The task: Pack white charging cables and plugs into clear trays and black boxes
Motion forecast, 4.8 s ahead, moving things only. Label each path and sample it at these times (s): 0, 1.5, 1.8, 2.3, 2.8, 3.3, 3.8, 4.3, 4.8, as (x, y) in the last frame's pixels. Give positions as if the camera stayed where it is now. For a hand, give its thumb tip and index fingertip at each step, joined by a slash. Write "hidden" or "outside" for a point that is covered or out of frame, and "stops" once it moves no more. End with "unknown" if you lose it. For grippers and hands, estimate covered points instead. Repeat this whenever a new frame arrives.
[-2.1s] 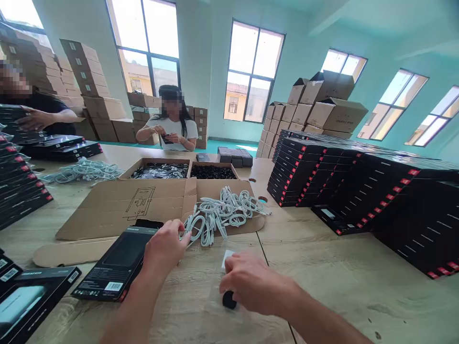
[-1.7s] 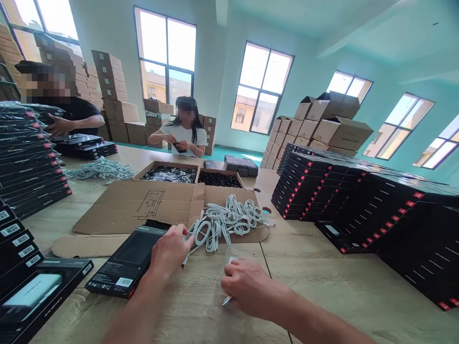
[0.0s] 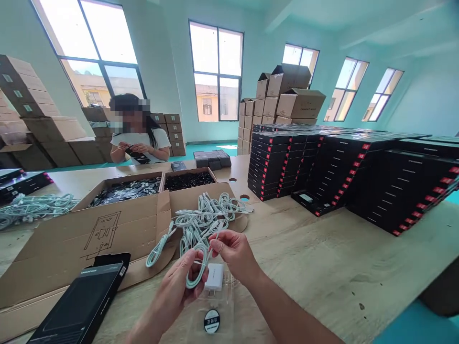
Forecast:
coiled white charging cable: (197, 266) (199, 278) (194, 262) (186, 262) (188, 262) (198, 260) (191, 259) (194, 266) (196, 274)
left hand: (200, 251)/(206, 261) (208, 253)/(208, 271) (190, 244)/(199, 249) (181, 242)/(194, 239) (186, 243)/(197, 240) (201, 245)/(201, 258) (202, 264)/(194, 269) (202, 272)/(195, 278) (207, 284)/(200, 286)
right hand: (208, 242)/(207, 245) (203, 256)/(199, 256) (207, 244)/(206, 241) (195, 266)/(183, 272) (190, 260)/(193, 257) (207, 239)/(203, 247) (222, 236)/(214, 241) (215, 264)/(210, 266) (218, 273)/(212, 275)

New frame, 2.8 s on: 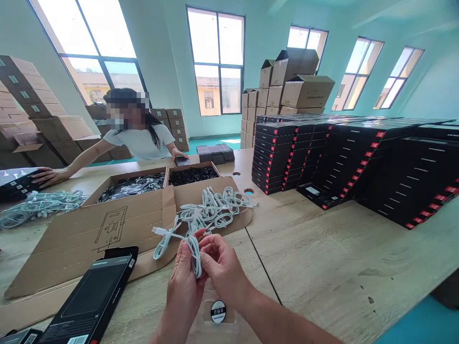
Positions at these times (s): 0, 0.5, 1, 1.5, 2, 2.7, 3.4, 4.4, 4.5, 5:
coiled white charging cable: (194, 255) (202, 254) (196, 253) (199, 260) (202, 267) (202, 264) (202, 262) (213, 253) (215, 253) (224, 252)
left hand: (191, 237)/(202, 233) (206, 239)/(206, 251) (207, 257)/(200, 262) (207, 265)/(201, 270) (212, 276)/(206, 278) (211, 268)/(207, 269) (211, 255)/(208, 264) (218, 247)/(217, 241) (222, 248)/(219, 241) (225, 248)/(223, 248)
right hand: (196, 253)/(198, 250) (212, 233)/(208, 241) (226, 229)/(219, 235) (221, 258)/(215, 259) (223, 266)/(218, 268) (213, 246)/(213, 252) (209, 248)/(207, 252) (215, 250)/(204, 235) (216, 247)/(206, 240) (223, 226)/(219, 227)

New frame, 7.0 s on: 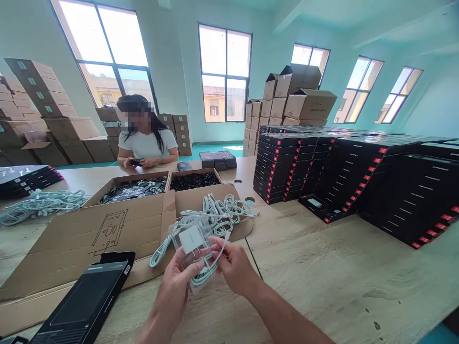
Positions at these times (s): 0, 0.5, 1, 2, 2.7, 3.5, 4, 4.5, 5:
clear tray with white plug: (195, 250) (189, 253) (194, 253) (204, 262) (190, 259) (187, 257) (190, 258) (202, 297) (199, 247)
coiled white charging cable: (205, 269) (200, 271) (204, 273) (212, 284) (197, 283) (195, 280) (196, 282) (197, 324) (184, 263)
black windowed retail box: (87, 301) (87, 301) (87, 301) (87, 301) (87, 301) (87, 301) (87, 301) (87, 301) (90, 317)
left hand: (206, 255)/(203, 240) (196, 256)/(194, 235) (202, 258)/(197, 234) (214, 267)/(203, 235) (193, 264)/(190, 235) (188, 265)/(188, 232) (190, 268)/(189, 232) (196, 286)/(197, 246) (126, 281)/(121, 257)
right hand: (210, 253)/(203, 241) (217, 248)/(212, 239) (216, 240)/(215, 242) (214, 243)/(204, 242) (209, 274)/(198, 235) (208, 255)/(201, 231) (200, 278)/(195, 249) (215, 243)/(206, 235) (225, 232)/(220, 223)

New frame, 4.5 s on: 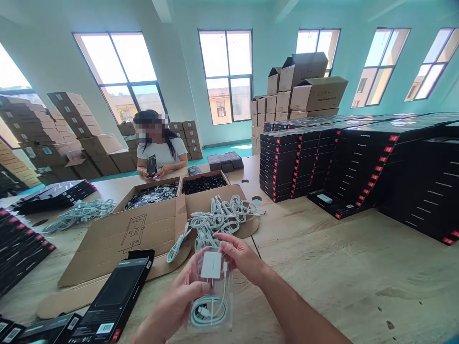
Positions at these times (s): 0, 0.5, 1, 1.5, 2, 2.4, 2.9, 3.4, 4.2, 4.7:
clear tray with white plug: (210, 287) (206, 245) (209, 234) (207, 247) (192, 264) (173, 281) (180, 321) (183, 324) (187, 298) (193, 306)
coiled white charging cable: (208, 310) (195, 258) (196, 242) (197, 260) (180, 288) hidden hidden hidden hidden hidden
black windowed retail box: (118, 296) (125, 298) (180, 276) (179, 280) (177, 303) (178, 328) outside outside outside outside
left hand: (205, 278)/(207, 244) (152, 273)/(147, 253) (183, 277)/(176, 235) (179, 291)/(178, 239) (186, 306)/(169, 251) (200, 305)/(145, 282) (167, 307)/(162, 282) (156, 314)/(148, 312) (164, 306)/(162, 268) (168, 331)/(169, 290)
right hand: (221, 241)/(215, 234) (230, 231)/(227, 222) (237, 226)/(232, 213) (228, 237)/(223, 218) (212, 248)/(201, 230) (190, 268)/(174, 270) (198, 265)/(199, 259) (195, 298)/(198, 289) (202, 259)/(198, 255) (206, 254)/(202, 251)

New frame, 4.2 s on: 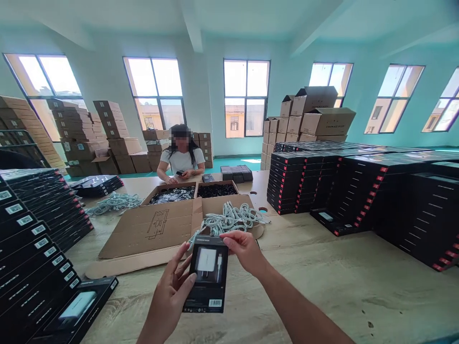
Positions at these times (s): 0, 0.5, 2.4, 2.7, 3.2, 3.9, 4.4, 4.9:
black windowed retail box: (206, 275) (213, 282) hidden hidden (120, 276) stops
black windowed retail box: (333, 221) (333, 221) (333, 221) (327, 220) (255, 233) (183, 259) (198, 278) (202, 278)
clear tray with white plug: hidden hidden (330, 209) (326, 215) (250, 224) hidden hidden hidden
left hand: (193, 268)/(189, 245) (197, 283)/(194, 260) unknown
right hand: (222, 240)/(217, 239) (226, 235)/(221, 235) (302, 220)/(298, 212) (324, 227)/(327, 220) (262, 256)/(265, 228) (209, 282)/(202, 253) (217, 283)/(209, 260) (225, 270)/(214, 253)

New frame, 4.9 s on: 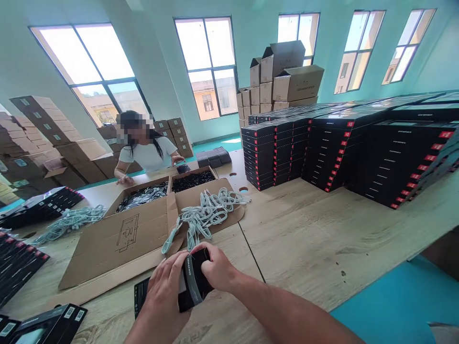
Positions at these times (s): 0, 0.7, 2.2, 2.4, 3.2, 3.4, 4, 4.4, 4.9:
black windowed retail box: (176, 289) (158, 289) (128, 292) stops
clear tray with white plug: hidden (186, 259) (226, 274) stops
left hand: (181, 293)/(190, 256) (173, 285)/(162, 255) (205, 235)/(211, 242) (216, 242)/(217, 241) (214, 243)/(204, 228) (216, 245)/(205, 227) (203, 242)/(203, 234) (203, 253)/(210, 237) (208, 249)/(207, 247)
right hand: (203, 270)/(189, 255) (201, 249)/(205, 240) (208, 230)/(208, 230) (212, 226)/(213, 230) (208, 238)/(203, 230) (210, 228)/(206, 230) (208, 240)/(212, 243) (212, 241)/(210, 246) (207, 244)/(211, 237)

